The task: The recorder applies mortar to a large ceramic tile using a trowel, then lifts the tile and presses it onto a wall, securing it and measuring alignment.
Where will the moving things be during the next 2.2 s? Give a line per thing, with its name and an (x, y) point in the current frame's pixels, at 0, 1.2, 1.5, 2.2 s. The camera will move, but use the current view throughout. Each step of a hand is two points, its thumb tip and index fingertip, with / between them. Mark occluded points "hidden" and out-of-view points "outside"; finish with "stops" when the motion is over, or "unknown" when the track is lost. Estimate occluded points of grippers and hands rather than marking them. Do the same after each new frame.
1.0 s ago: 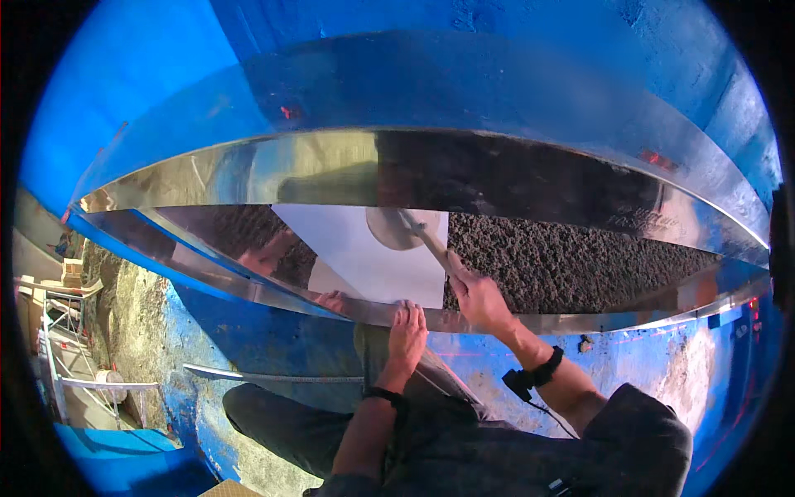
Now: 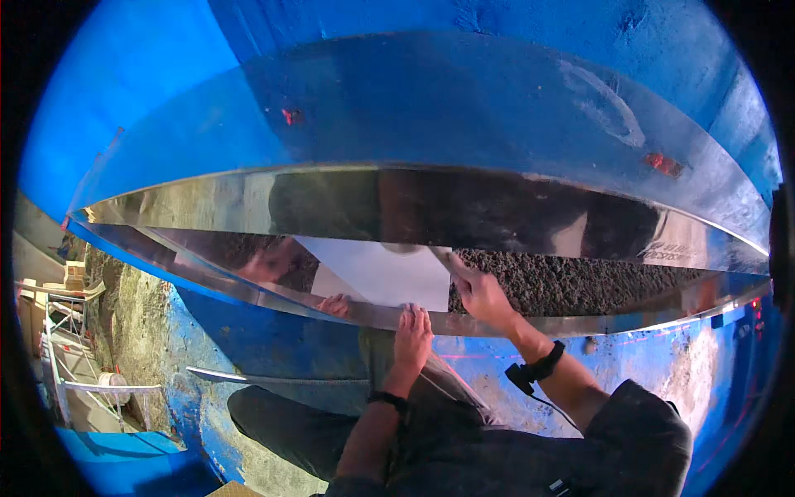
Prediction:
left hand: (425, 332)/(418, 308) (427, 330)/(420, 309) (443, 330)/(445, 312) (340, 323)/(321, 319)

